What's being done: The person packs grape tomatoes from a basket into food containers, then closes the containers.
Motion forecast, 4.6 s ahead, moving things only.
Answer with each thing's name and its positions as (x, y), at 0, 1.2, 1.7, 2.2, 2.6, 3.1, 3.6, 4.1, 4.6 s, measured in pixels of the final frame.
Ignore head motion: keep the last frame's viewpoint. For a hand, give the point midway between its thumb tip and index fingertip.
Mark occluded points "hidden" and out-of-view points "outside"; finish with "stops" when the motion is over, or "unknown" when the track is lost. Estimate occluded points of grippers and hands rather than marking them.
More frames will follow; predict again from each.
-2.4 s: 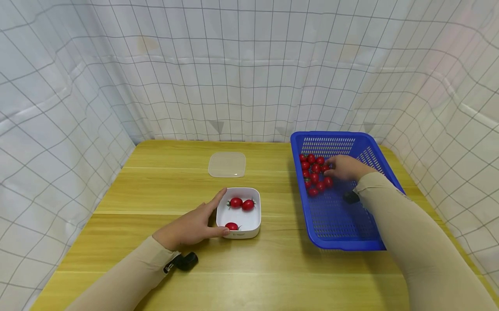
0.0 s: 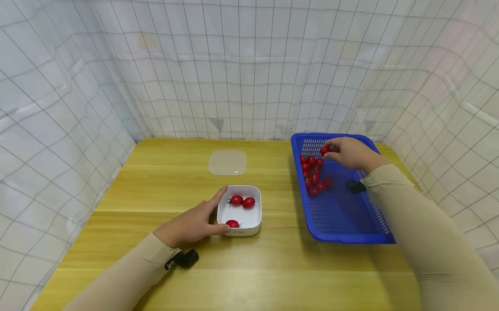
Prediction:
red grape tomato: (324, 150) (243, 186) (247, 218) stops
right hand: (315, 153) (238, 191) (243, 180) (312, 148) (317, 166) (319, 184) stops

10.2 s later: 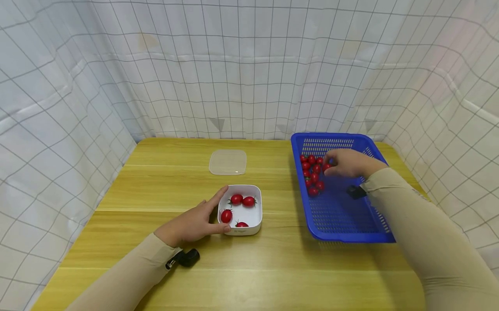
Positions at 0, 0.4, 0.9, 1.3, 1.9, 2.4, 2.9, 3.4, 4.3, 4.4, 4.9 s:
red grape tomato: (327, 168) (326, 157) (306, 152) (275, 168) (248, 188) (247, 207) stops
right hand: (317, 171) (314, 161) (295, 156) (266, 171) (240, 194) (228, 183) (302, 140) (310, 167) (313, 177) stops

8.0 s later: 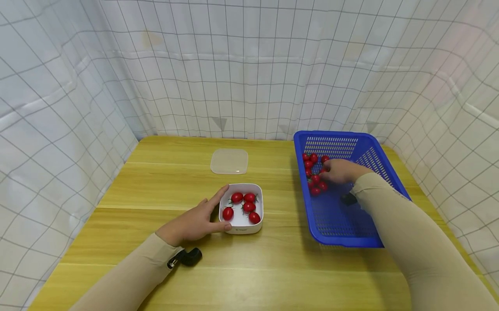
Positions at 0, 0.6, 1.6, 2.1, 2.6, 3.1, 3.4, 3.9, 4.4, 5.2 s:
red grape tomato: hidden hidden hidden hidden hidden hidden hidden (321, 171) (321, 170) (308, 150)
right hand: (313, 176) (312, 177) (312, 178) (312, 178) (312, 178) (313, 177) (313, 178) (311, 177) (311, 173) (294, 155)

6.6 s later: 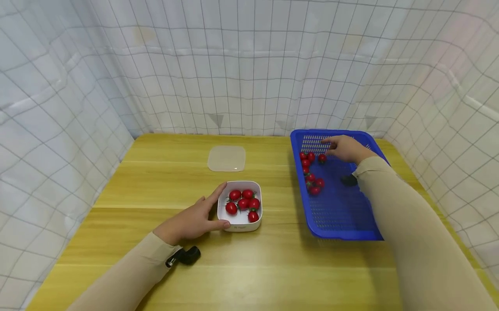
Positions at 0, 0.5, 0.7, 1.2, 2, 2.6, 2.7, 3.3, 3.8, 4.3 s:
red grape tomato: (322, 158) (323, 158) (323, 158) (322, 152) (321, 153) (321, 152) (322, 151) (321, 148) (316, 144) (286, 151)
right hand: (314, 147) (313, 161) (313, 161) (311, 156) (311, 158) (309, 157) (310, 156) (309, 155) (305, 149) (274, 158)

